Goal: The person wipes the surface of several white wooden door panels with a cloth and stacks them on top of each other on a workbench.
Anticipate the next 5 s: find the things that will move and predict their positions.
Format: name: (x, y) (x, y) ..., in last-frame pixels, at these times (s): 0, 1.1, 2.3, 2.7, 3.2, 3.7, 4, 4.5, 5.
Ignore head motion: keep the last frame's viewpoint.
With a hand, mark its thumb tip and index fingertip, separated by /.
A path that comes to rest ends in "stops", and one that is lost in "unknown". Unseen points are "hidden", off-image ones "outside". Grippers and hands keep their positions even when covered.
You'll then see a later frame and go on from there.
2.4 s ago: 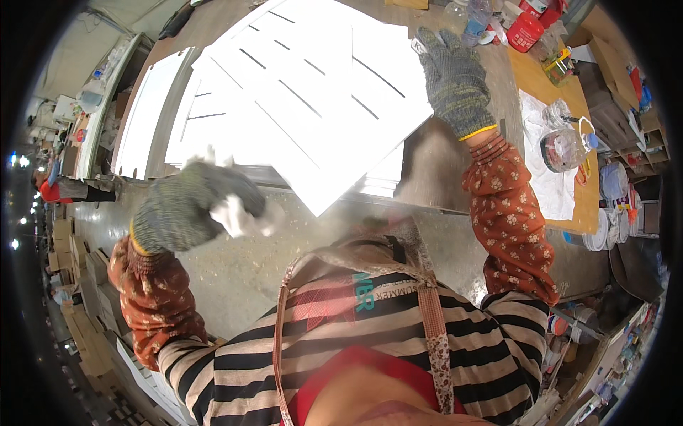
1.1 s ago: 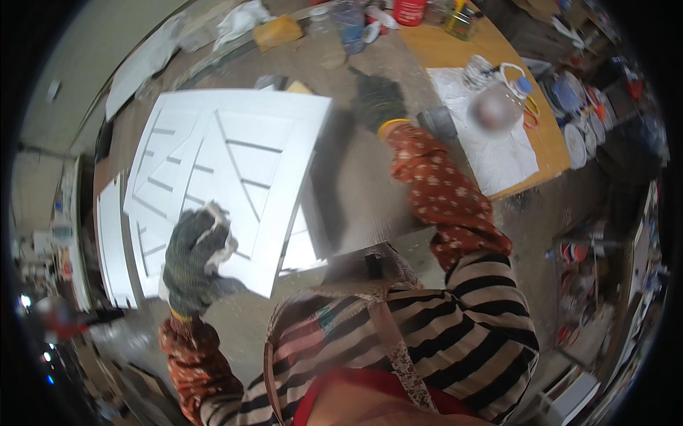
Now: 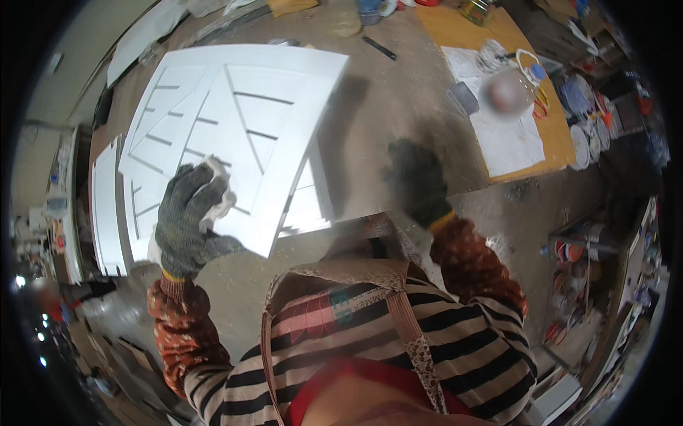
white slotted wooden door panel: (229, 133) (212, 139) (203, 140) (204, 136) (206, 137) (206, 141) (206, 142) (205, 139) (206, 136)
white wiping cloth: (216, 197) (242, 186) stops
folded grey sandpaper: hidden (329, 110) (333, 74) (330, 69) (312, 148) (305, 192) (308, 131) (335, 45) (364, 86)
left hand: (244, 245)/(221, 183) (278, 223)/(253, 173) (284, 231)/(253, 174) (287, 234)/(251, 173) (283, 233)/(253, 173) (276, 228)/(251, 171) stops
right hand: (389, 169)/(394, 149) (340, 141)/(339, 128) (351, 94)/(329, 75) (348, 91)/(329, 71) (324, 159)/(313, 141) (328, 214)/(291, 180) (332, 145)/(306, 129) (351, 67)/(318, 53) (384, 105)/(374, 92)

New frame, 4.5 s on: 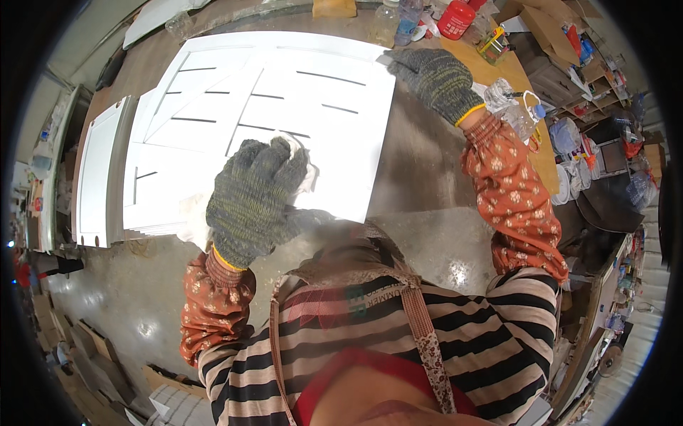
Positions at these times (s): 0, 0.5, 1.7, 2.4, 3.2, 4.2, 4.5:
white slotted wooden door panel: (259, 110) (257, 108) (257, 113) (242, 121) (255, 115) (235, 121) (237, 121)
white wiping cloth: (290, 162) (287, 163) (262, 156) (274, 171) (267, 160) (279, 166) (279, 163)
folded grey sandpaper: (387, 60) (403, 101) hidden (326, 154) (355, 160) (354, 113) (361, 70)
left hand: (314, 210)/(301, 150) (309, 215)/(294, 155) (289, 207)/(270, 147) (296, 203)/(269, 147) (293, 207)/(272, 151) (308, 200)/(273, 152) (312, 198)/(276, 150)
right hand: (396, 82)/(373, 63) (417, 120)/(409, 107) (363, 149)/(339, 122) (340, 148)/(317, 135) (365, 155)/(347, 139) (362, 115)/(345, 87) (361, 88)/(357, 65)

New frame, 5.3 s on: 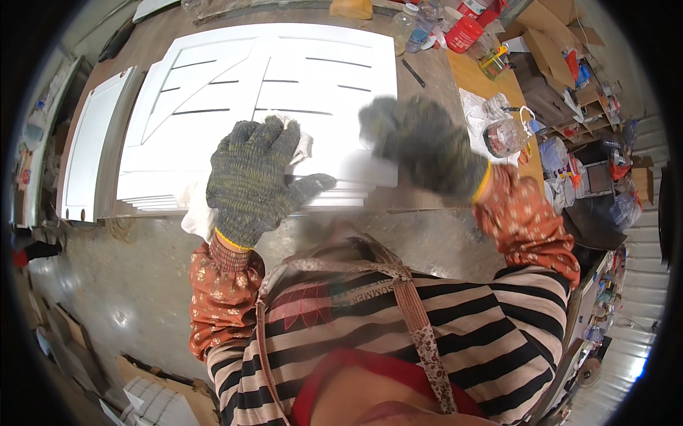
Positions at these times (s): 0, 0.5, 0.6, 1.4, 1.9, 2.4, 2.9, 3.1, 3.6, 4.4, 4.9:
white wiping cloth: (295, 144) (294, 146) (296, 144) (220, 146) (223, 149) (226, 149) (226, 148) (225, 145) (224, 145) (186, 135) (193, 146)
folded grey sandpaper: (368, 133) (371, 129) (374, 114) (360, 169) (330, 165) (331, 165) (393, 178) (290, 171) (262, 150) (366, 182) (365, 175)
left hand: (320, 183)/(292, 128) (315, 179)/(292, 127) (315, 178)/(291, 127) (237, 174)/(222, 127) (249, 174)/(224, 129) (251, 175)/(223, 128) (244, 174)/(223, 129) (248, 172)/(222, 130) (253, 172)/(224, 127) (194, 142)/(189, 120) (200, 152)/(196, 133)
right hand: (382, 147)/(369, 117) (382, 145)/(372, 116) (383, 137)/(374, 108) (362, 180)/(345, 148) (323, 169)/(303, 143) (326, 168)/(310, 149) (397, 179)/(383, 160) (319, 179)/(308, 158) (290, 161)/(287, 144) (372, 199)/(359, 169) (358, 195)/(348, 162)

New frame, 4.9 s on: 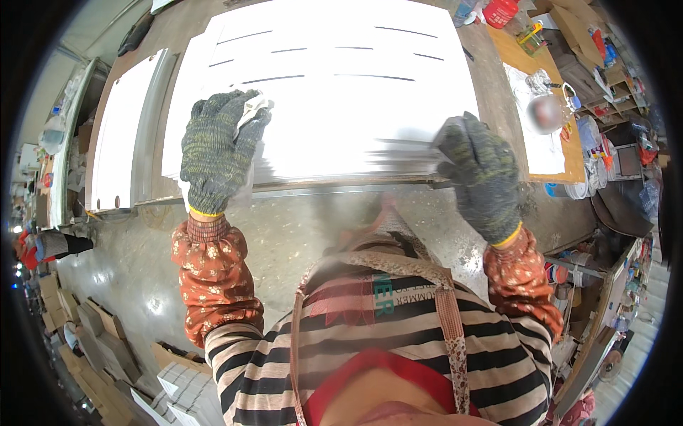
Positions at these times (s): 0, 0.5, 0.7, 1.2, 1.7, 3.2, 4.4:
white slotted wooden door panel: (320, 66) (320, 66) (320, 66) (324, 63) (323, 64) (317, 76) (304, 71)
white wiping cloth: (254, 110) (269, 193) (449, 166) (219, 114) (222, 120) (376, 242) (322, 233)
folded grey sandpaper: (444, 138) (455, 84) (473, 92) (406, 105) (349, 112) (447, 58) (260, 98)
left hand: (263, 115)/(257, 96) (366, 135)/(375, 112) (406, 167)/(418, 149) (233, 110)/(212, 110) (237, 115)/(216, 111) (351, 203)/(351, 179) (291, 174)/(277, 159)
right hand: (436, 159)/(429, 125) (456, 109)/(461, 84) (476, 112)/(478, 90) (413, 117)/(396, 97) (360, 120)/(329, 112) (464, 63)/(440, 44) (269, 96)/(240, 93)

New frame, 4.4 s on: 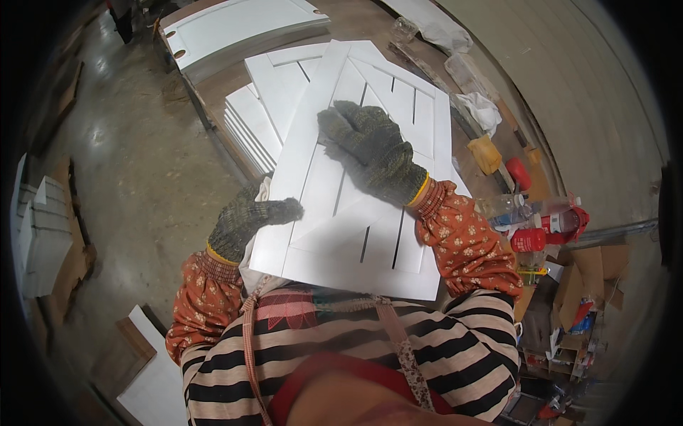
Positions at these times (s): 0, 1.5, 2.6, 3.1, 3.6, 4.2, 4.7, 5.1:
white wiping cloth: (258, 261) (255, 264) (250, 258) (252, 246) (255, 221) (249, 245) (249, 246) (246, 253)
folded grey sandpaper: (328, 138) (312, 138) (331, 114) (315, 159) (318, 90) (333, 67) (329, 76) (318, 94)
left hand: (285, 205)/(287, 183) (276, 202)/(278, 183) (269, 205)/(271, 186) (290, 219)/(292, 200) (288, 227)/(284, 199) (286, 225)/(281, 193) (287, 223)/(282, 195) (286, 219)/(285, 196)
right hand: (334, 145)/(323, 120) (323, 147)/(311, 127) (337, 127)/(325, 101) (328, 177)/(313, 156) (326, 101)/(323, 87) (340, 80)/(336, 69) (338, 93)/(329, 80) (344, 105)/(327, 89)

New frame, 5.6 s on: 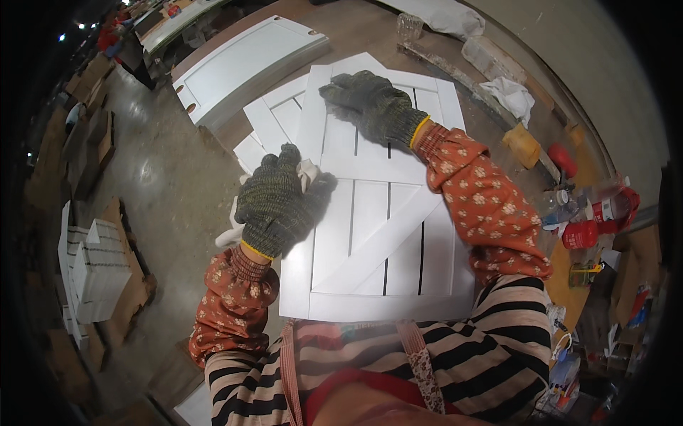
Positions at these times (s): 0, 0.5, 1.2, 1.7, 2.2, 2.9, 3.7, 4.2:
white wiping cloth: (305, 174) (300, 177) (303, 192) (304, 194) (302, 193) (297, 194) (298, 208) (298, 209)
folded grey sandpaper: (331, 104) (357, 99) (313, 163) (310, 153) (315, 175) (320, 183) (305, 114) (313, 93)
left hand: (335, 185)/(297, 160) (323, 193)/(305, 172) (327, 207)/(315, 191) (331, 207)/(304, 182) (326, 206)/(304, 186) (325, 207)/(310, 185) (330, 221)/(302, 218) (333, 226)/(292, 185)
right hand: (336, 112)/(328, 92) (355, 111)/(351, 89) (328, 163)/(319, 159) (315, 156)/(312, 148) (322, 175)/(317, 162) (339, 188)/(323, 178) (323, 121)/(316, 112) (318, 95)/(321, 79)

